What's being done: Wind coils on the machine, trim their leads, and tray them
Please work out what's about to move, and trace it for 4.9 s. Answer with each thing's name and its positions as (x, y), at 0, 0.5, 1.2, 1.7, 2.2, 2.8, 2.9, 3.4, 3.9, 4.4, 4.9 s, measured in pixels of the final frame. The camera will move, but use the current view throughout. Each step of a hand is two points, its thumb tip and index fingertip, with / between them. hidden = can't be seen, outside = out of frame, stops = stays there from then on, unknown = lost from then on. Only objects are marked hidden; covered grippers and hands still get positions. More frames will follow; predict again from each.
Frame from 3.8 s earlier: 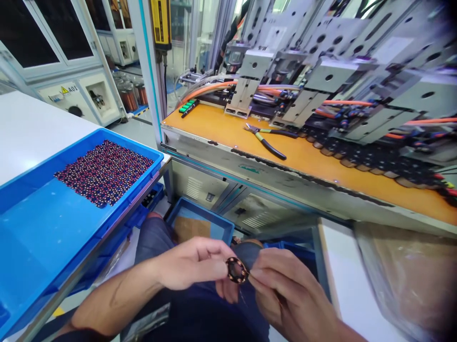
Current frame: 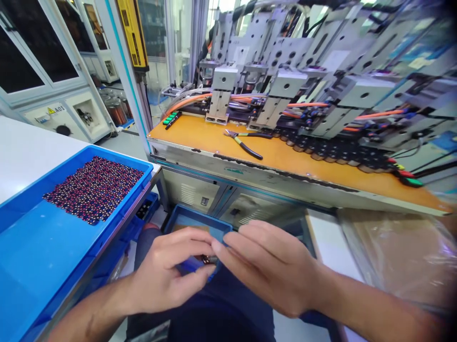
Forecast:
copper-wound stator coil: (208, 257) (203, 243) (178, 230) (178, 226) (189, 228) (189, 235) (190, 236) (192, 240) (190, 239) (189, 244) (190, 247)
green and black cutting pliers: (241, 140) (241, 140) (238, 138) (258, 176) (228, 285) (218, 283) (217, 281) (219, 280) (224, 274) (223, 283) (221, 282)
left hand: (210, 266)/(222, 255) (201, 256)/(209, 249) (177, 237)/(183, 232) (177, 233)/(184, 228) (187, 236)/(194, 230) (188, 244)/(194, 238) (189, 246)/(194, 241) (190, 250)/(197, 244) (188, 251)/(192, 243) (185, 259)/(178, 237) (186, 261)/(181, 237)

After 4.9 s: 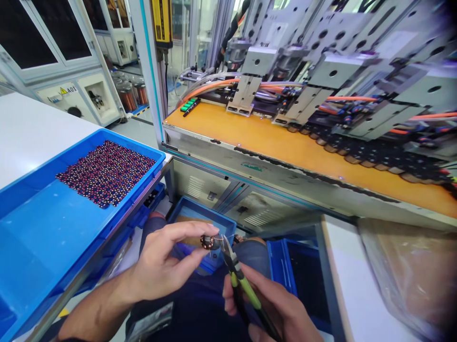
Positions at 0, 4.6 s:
left hand: (202, 256)/(204, 232) outside

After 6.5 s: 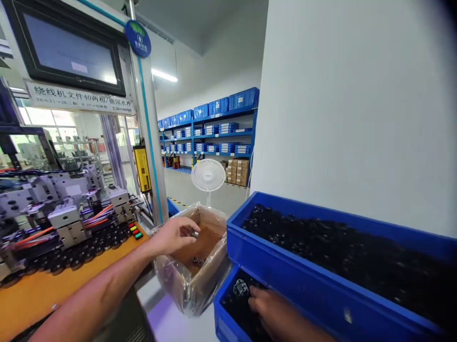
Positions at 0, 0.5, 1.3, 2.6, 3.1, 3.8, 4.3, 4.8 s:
steel stator core: (196, 233) outside outside outside outside outside outside outside
left hand: (198, 241)/(199, 234) outside outside outside outside outside outside outside
right hand: (264, 310)/(252, 312) outside outside outside outside outside outside outside

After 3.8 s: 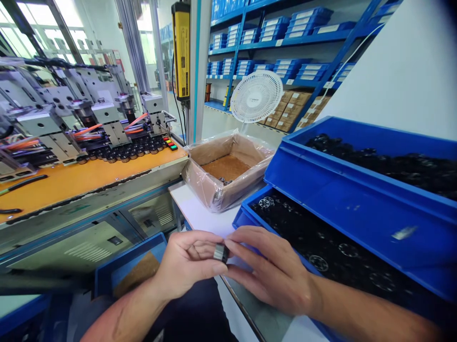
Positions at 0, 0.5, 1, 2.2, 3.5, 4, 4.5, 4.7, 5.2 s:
steel stator core: (219, 252) (218, 253) (218, 255) (220, 253) (192, 245) (194, 235) (199, 238) (214, 249) (219, 250)
black plastic end cap: (226, 255) (224, 256) (225, 260) (227, 256) (187, 244) (190, 236) (194, 238) (209, 249) (214, 250)
black plastic end cap: hidden hidden hidden hidden hidden hidden (257, 216) (224, 252) (225, 251)
left hand: (228, 273)/(224, 241) (227, 275)/(223, 241) (227, 275)/(224, 242) (231, 272)/(222, 244) (203, 257)/(198, 233) (205, 248)/(200, 231) (209, 253)/(204, 228) (224, 272)/(220, 241) (230, 270)/(223, 238)

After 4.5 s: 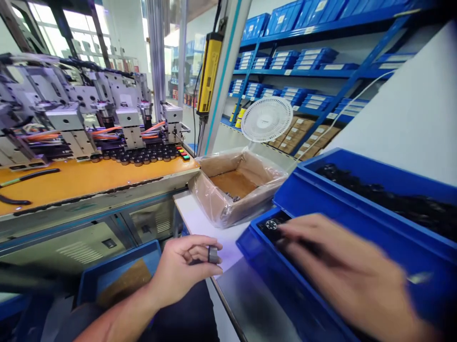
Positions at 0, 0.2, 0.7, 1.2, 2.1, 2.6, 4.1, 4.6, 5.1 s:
steel stator core: (214, 255) (229, 269) (235, 272) (244, 282) (244, 270) (243, 272) hidden hidden hidden
black plastic end cap: (208, 255) (224, 268) (230, 270) (239, 284) (243, 276) hidden hidden hidden hidden
black plastic end cap: (283, 241) (243, 275) (245, 274) (249, 277) (243, 262) (243, 265) hidden hidden hidden
left hand: (224, 273)/(219, 245) (240, 296)/(236, 261) (246, 295)/(241, 259) (259, 308)/(247, 266) (242, 286)/(242, 252) (252, 288)/(242, 256) (248, 195)/(246, 191) (254, 183)/(253, 179) (199, 253)/(197, 233)
right hand: (284, 244)/(275, 242) (247, 269)/(242, 269) (257, 283)/(247, 272) (257, 293)/(251, 281) (258, 270)/(249, 265) (267, 281)/(249, 275) (300, 247)/(280, 246) unknown

